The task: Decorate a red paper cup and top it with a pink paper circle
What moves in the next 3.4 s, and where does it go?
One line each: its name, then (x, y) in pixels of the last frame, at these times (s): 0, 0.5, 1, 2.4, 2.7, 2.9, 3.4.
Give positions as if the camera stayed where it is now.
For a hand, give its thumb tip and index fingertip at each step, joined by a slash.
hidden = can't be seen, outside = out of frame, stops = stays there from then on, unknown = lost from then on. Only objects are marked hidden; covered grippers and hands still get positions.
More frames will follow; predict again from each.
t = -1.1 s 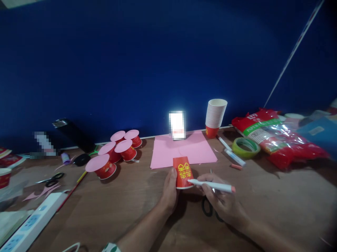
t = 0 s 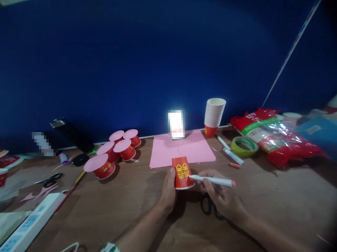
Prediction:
right hand: (204, 179)/(199, 179) (203, 180)/(199, 180) (203, 181)/(197, 183) (204, 179)/(200, 186) (205, 177)/(200, 181) (204, 178)/(198, 180) (203, 180)/(198, 186)

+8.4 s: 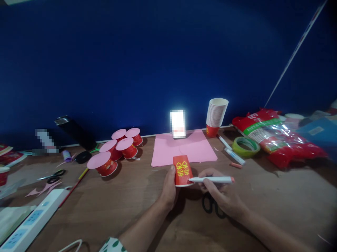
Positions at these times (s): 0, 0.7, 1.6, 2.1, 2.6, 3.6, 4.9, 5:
right hand: (204, 178)/(200, 181) (202, 179)/(199, 181) (204, 173)/(200, 174) (203, 173)/(199, 176) stops

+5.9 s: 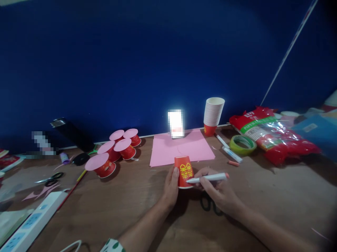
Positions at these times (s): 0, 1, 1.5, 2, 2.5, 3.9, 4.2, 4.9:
right hand: (199, 176)/(195, 181) (200, 171)/(198, 172) (197, 174)/(198, 175) (196, 176)/(197, 179) (197, 175)/(197, 177) (200, 173)/(200, 176) (197, 179)/(200, 182) (198, 178)/(199, 181)

